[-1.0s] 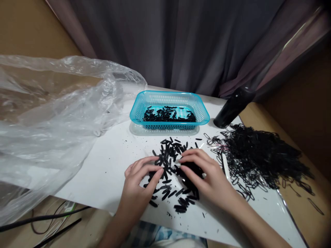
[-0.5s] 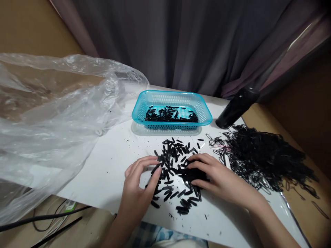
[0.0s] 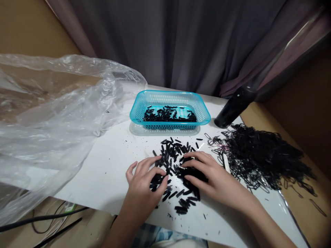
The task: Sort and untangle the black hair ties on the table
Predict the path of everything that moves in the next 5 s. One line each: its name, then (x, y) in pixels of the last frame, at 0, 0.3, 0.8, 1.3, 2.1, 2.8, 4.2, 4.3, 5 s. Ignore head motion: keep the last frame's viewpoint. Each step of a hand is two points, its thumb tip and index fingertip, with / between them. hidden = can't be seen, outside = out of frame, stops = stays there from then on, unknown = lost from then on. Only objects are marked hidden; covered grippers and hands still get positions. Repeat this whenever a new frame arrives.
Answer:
small black hair tie: hidden (172, 178) (172, 179) (171, 185) (178, 188) (184, 176) hidden hidden hidden
left hand: (162, 175)/(164, 178) (165, 177)/(167, 182) (165, 180)/(168, 182) (160, 182)/(166, 185) (171, 189)/(175, 194) (164, 186)/(169, 184) (163, 173)/(170, 164) (167, 175)/(174, 163) (160, 171)/(166, 165)
right hand: (187, 176)/(182, 170) (177, 179)/(171, 178) (177, 180)/(174, 183) (173, 188)/(171, 191) (180, 192)/(175, 189) (188, 181)/(185, 172) (244, 134)/(244, 133) (246, 134)/(246, 131) (209, 155)/(202, 156)

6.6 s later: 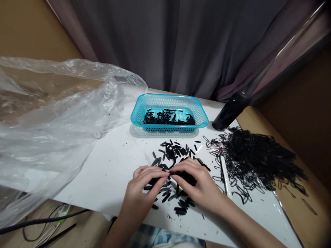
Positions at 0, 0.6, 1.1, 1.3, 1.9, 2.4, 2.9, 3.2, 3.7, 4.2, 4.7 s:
small black hair tie: (170, 173) (168, 179) (170, 186) (168, 188) (167, 180) (166, 186) (165, 183) (165, 182) (164, 181) (163, 181) hidden
thin black elastic loop: hidden hidden hidden hidden hidden (186, 179) (230, 137) hidden hidden hidden hidden
left hand: (163, 177)/(168, 178) (162, 182)/(162, 182) (164, 190)/(171, 185) (164, 190)/(172, 186) (166, 182)/(168, 178) (170, 190)/(174, 189) (167, 183)/(166, 178) (167, 182)/(164, 178) (166, 181)/(164, 178) (165, 181)/(165, 168) (165, 187)/(174, 176)
right hand: (174, 176)/(170, 174) (174, 181)/(170, 182) (179, 191)/(177, 190) (179, 192)/(177, 187) (173, 177)/(174, 180) (181, 177)/(184, 181) (232, 139)/(229, 137) (223, 144)/(216, 142) (217, 146)/(211, 144) (172, 177)/(170, 176) (168, 188)/(164, 186)

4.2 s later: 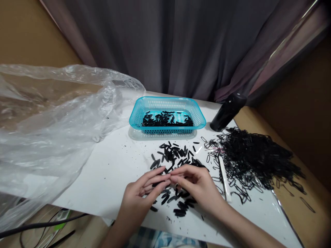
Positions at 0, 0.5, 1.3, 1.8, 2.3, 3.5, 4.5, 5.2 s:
left hand: (164, 183)/(164, 170) (164, 189)/(172, 177) (160, 186)/(164, 192) (157, 195)/(156, 207) (155, 181)/(150, 190) (161, 174)/(165, 175) (161, 170)/(164, 168) (173, 173)/(174, 172)
right hand: (171, 178)/(169, 178) (166, 190)/(163, 188) (167, 194)/(166, 194) (164, 218)/(168, 210) (179, 182)/(175, 184) (238, 137)/(236, 139) (184, 181)/(184, 184) (185, 165)/(185, 168)

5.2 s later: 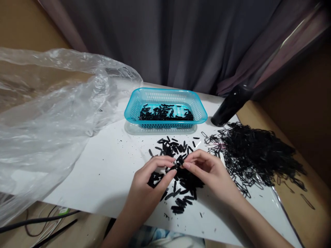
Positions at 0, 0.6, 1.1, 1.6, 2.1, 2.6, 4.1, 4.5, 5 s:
tangled clump of black hair ties: (178, 165) (175, 169) (172, 170) (176, 168) (174, 169) (171, 167) (185, 179) (177, 171) (173, 169)
left hand: (171, 170)/(172, 169) (175, 170)/(171, 175) (172, 166)/(166, 174) (174, 169)/(170, 173) (177, 167)/(169, 175) (172, 165)/(167, 170) (184, 181)/(185, 183) (177, 170)/(180, 175) (168, 164)/(170, 167)
right hand: (184, 163)/(184, 165) (181, 171)/(183, 174) (186, 163)/(187, 164) (180, 170)/(182, 173) (183, 173)/(184, 174) (203, 151)/(204, 150) (189, 170)/(189, 173) (183, 168)/(185, 172) (178, 176)/(178, 169)

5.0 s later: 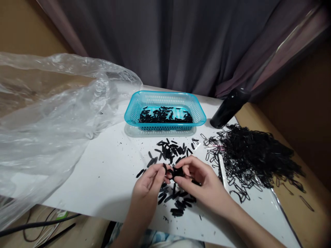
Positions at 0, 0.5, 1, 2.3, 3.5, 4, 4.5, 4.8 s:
left hand: (167, 167)/(169, 169) (172, 179)/(178, 173) (176, 182)/(177, 190) (169, 194)/(172, 198) (166, 183)/(171, 178) (164, 182)/(169, 180) (181, 152)/(179, 152) (187, 149)/(185, 144)
right hand: (177, 178)/(177, 171) (190, 174)/(194, 169) (183, 184)/(177, 181) (181, 181)/(174, 183) (198, 144)/(199, 146) (246, 132)/(244, 136) (241, 136)/(238, 133) (242, 135)/(235, 128)

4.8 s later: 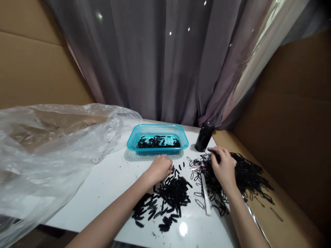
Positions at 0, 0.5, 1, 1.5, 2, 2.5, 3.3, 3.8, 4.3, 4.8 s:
thin black elastic loop: hidden (179, 163) (188, 159) (216, 152) hidden hidden hidden hidden hidden hidden
left hand: (175, 170)/(174, 166) (178, 164)/(179, 164) (178, 164)/(177, 170) (182, 185)/(181, 181) (167, 171)/(164, 176) (170, 158)/(165, 169) (168, 155)/(164, 167) stops
right hand: (213, 154)/(209, 150) (182, 164)/(179, 169) (188, 156)/(187, 163) (216, 154)/(219, 154) (190, 174)/(187, 176) (180, 180)/(173, 174) (178, 174)/(175, 174) (179, 173)/(177, 174) (171, 192)/(168, 187) (179, 182)/(175, 181)

